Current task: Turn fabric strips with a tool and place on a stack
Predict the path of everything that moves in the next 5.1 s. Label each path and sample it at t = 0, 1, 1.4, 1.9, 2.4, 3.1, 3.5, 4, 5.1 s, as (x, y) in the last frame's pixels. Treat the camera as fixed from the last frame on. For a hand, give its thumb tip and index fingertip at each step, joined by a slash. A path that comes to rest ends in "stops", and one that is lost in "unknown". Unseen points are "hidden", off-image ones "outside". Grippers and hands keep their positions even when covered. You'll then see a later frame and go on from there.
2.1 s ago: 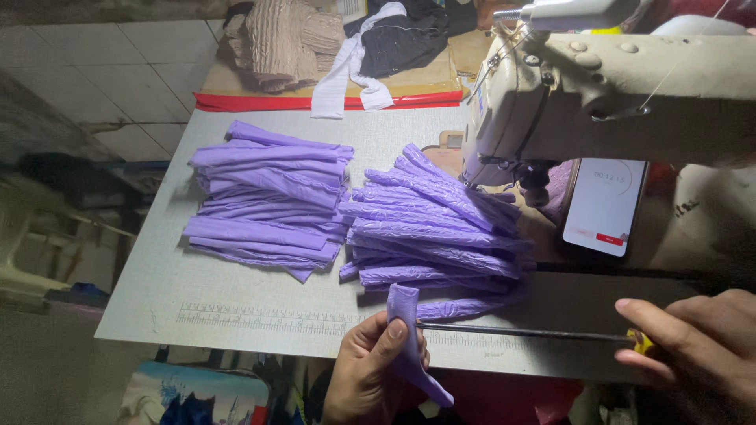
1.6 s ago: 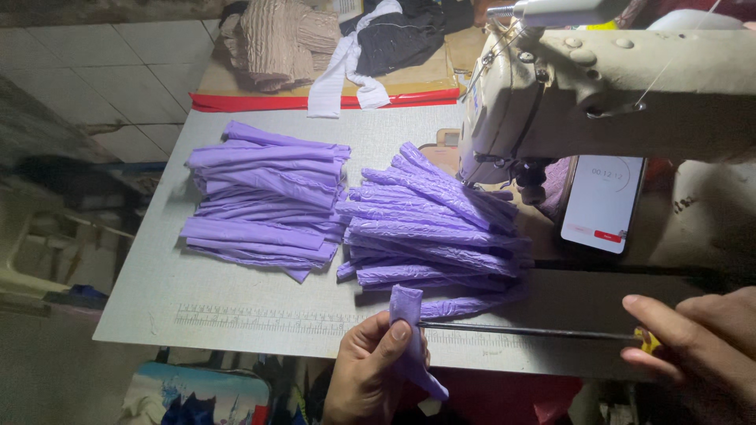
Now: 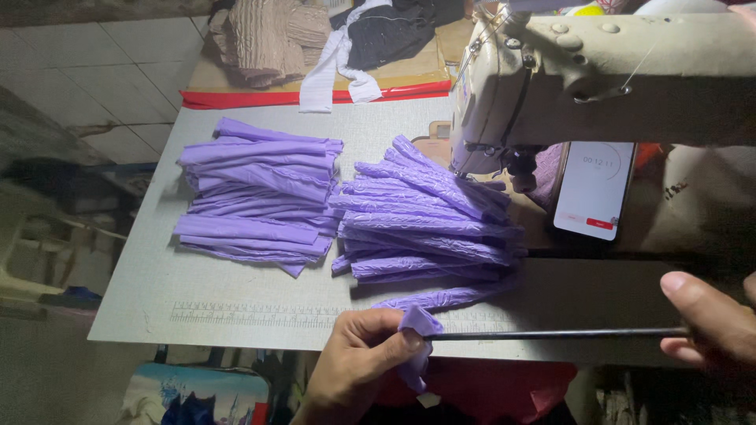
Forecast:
yellow-handled screwdriver: (614, 333) (612, 315) (611, 303) (589, 350) (508, 341) (452, 336) (447, 329) (431, 291) (733, 287)
purple fabric strip: (415, 345) (425, 330) (460, 316) (436, 366) (411, 280) (388, 251) (417, 283) (440, 303) (590, 343)
left hand: (421, 335)/(435, 338) (425, 306)/(437, 308) (466, 321)/(470, 314) (473, 364)/(469, 356) (414, 310)/(435, 291) (427, 287)/(451, 303) (434, 315)/(462, 327) (439, 300)/(469, 330) (390, 394)/(362, 403)

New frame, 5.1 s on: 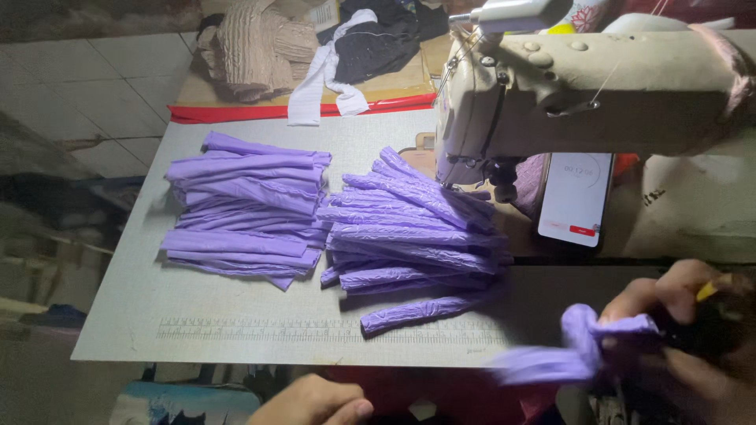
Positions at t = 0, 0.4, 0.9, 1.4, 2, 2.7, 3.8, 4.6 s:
yellow-handled screwdriver: (709, 289) (670, 301) (556, 288) (484, 335) (476, 309) (511, 349) (552, 360) (586, 365)
purple fabric strip: (576, 348) (483, 310) hidden hidden hidden hidden hidden hidden
purple fabric strip: (235, 243) (235, 243) (235, 243) (236, 249) (366, 335) (383, 363) (394, 366) (411, 361)
left hand: (382, 405)/(354, 415) (405, 346)/(420, 338) (280, 264)/(285, 247) (278, 252)/(279, 249) (352, 354)/(349, 343) (377, 345)/(388, 345) (389, 343)/(399, 341) (419, 375)/(419, 369)
right hand: (638, 338)/(646, 339) (555, 329)/(592, 321) (524, 306)/(539, 328) (455, 359)/(486, 367) (437, 399)/(466, 378) (561, 377)/(552, 334) (626, 379)/(608, 320) (656, 385)/(639, 317)

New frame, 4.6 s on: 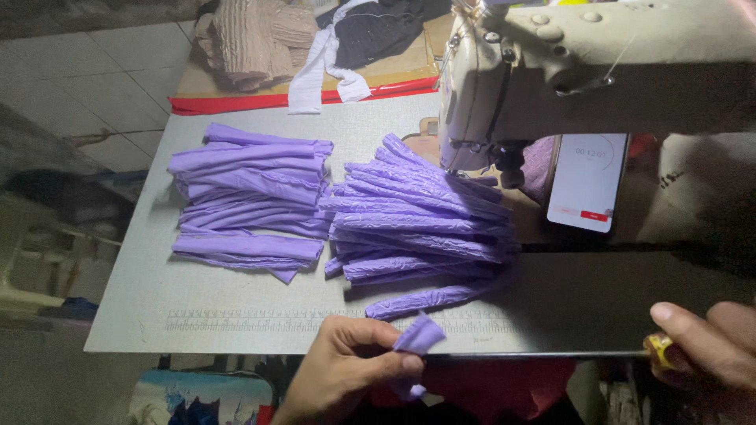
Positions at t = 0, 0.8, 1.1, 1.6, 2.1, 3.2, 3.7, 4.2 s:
yellow-handled screwdriver: (597, 353) (545, 340) (507, 329) (452, 340) (451, 328) (440, 370) (670, 370) (706, 306)
purple fabric strip: (415, 351) (438, 342) (381, 289) (398, 263) (407, 272) (349, 309) (485, 414) (485, 343)
left hand: (423, 365)/(423, 358) (455, 342)/(454, 326) (370, 304)/(403, 296) (420, 290)/(440, 326) (408, 294)/(445, 322) (332, 270)/(356, 274) unknown
right hand: (670, 373)/(653, 304) (597, 352)/(583, 306) (537, 359)/(541, 321) (472, 362)/(463, 386) (461, 357)/(440, 343) (467, 398)/(459, 407) (476, 404)/(495, 401) (529, 314)/(525, 308)

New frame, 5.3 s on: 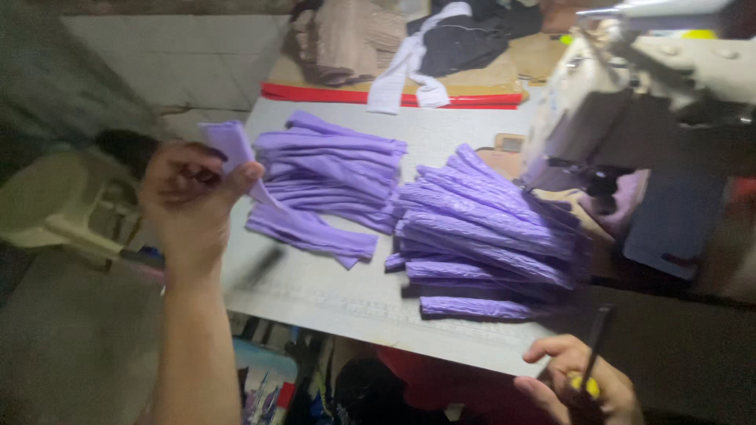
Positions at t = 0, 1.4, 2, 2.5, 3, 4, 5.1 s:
yellow-handled screwdriver: (593, 358) (554, 357) (581, 353) (569, 358) (557, 359) (488, 359) (487, 380)
purple fabric strip: (240, 159) (394, 341) (449, 377) (413, 382) (469, 347) (431, 287) (447, 317)
left hand: (254, 177)/(218, 173) (399, 330)/(396, 310) (448, 382)/(457, 352) (452, 364)/(458, 348) (471, 362)/(478, 343) (409, 271)/(456, 274) (424, 297)/(460, 309)
right hand: (517, 378)/(557, 400) (607, 369)/(613, 331) (631, 365)/(614, 320) (610, 380)/(598, 325) (584, 364)/(592, 334) (511, 393)/(506, 380) (511, 408)/(494, 407)

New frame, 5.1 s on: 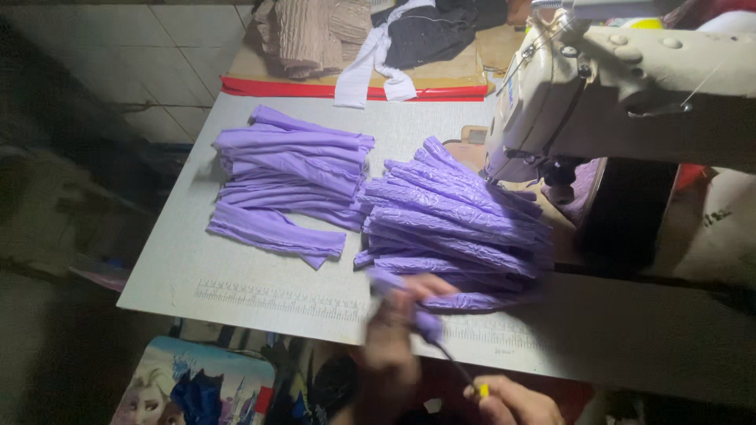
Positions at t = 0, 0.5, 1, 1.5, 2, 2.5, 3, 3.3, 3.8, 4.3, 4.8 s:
yellow-handled screwdriver: (461, 372) (642, 394) (664, 384) (582, 330) (623, 297) (618, 321) (566, 309) (541, 315) (525, 335) (511, 330) (562, 355)
purple fabric strip: (413, 313) (525, 410) (515, 403) (475, 372) (469, 341) (461, 349) (439, 289) stops
purple fabric strip: (278, 231) (278, 231) (278, 231) (278, 231) (278, 231) (278, 231) (278, 231) (278, 231) (278, 233) (152, 212) (383, 380)
right hand: (483, 397)/(468, 397) (676, 397)/(643, 406) (600, 408)/(591, 409) (519, 378)/(533, 375) (537, 355)/(552, 356) (564, 375)/(554, 366) (538, 321)/(556, 290) (533, 344)/(548, 327) (526, 366)/(530, 359) (546, 380)/(538, 332) (620, 378)/(615, 321)

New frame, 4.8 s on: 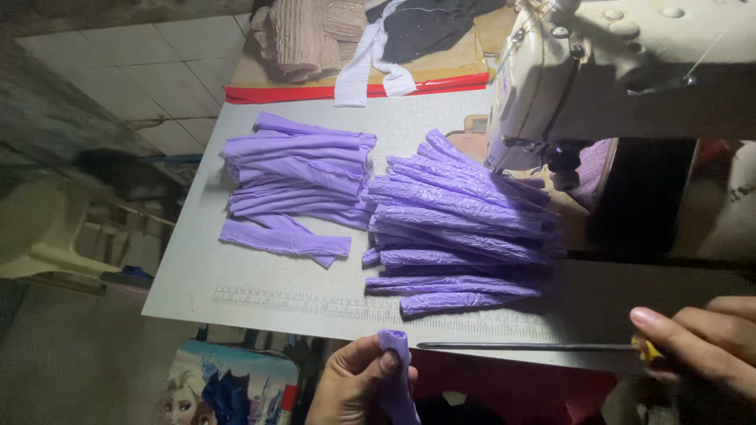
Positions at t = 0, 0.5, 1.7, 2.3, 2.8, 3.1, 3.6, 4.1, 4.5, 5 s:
yellow-handled screwdriver: (579, 347) (577, 351) (560, 347) (497, 347) (494, 343) (483, 323) (449, 294) (627, 380) (668, 332) (609, 285)
purple fabric strip: (397, 378) (406, 370) (503, 346) (440, 253) (465, 297) (477, 290) (466, 319) (529, 401) (532, 414) (443, 284)
left hand: (395, 356)/(395, 339) (401, 355)/(391, 332) (494, 360)/(496, 347) (478, 313)/(512, 344) (490, 338)/(508, 329) (486, 320)/(517, 331) (442, 304)/(488, 323) (493, 397)/outside (474, 392)/(500, 372) (340, 262)/(338, 247)
right hand: (642, 369)/(633, 311) (636, 369)/(624, 307) (601, 371)/(590, 326) (512, 373)/(496, 348) (510, 371)/(486, 351) (506, 361)/(487, 345) (493, 360)/(480, 373) (540, 400)/(557, 400) (609, 402)/(613, 410) (529, 314)/(567, 314)

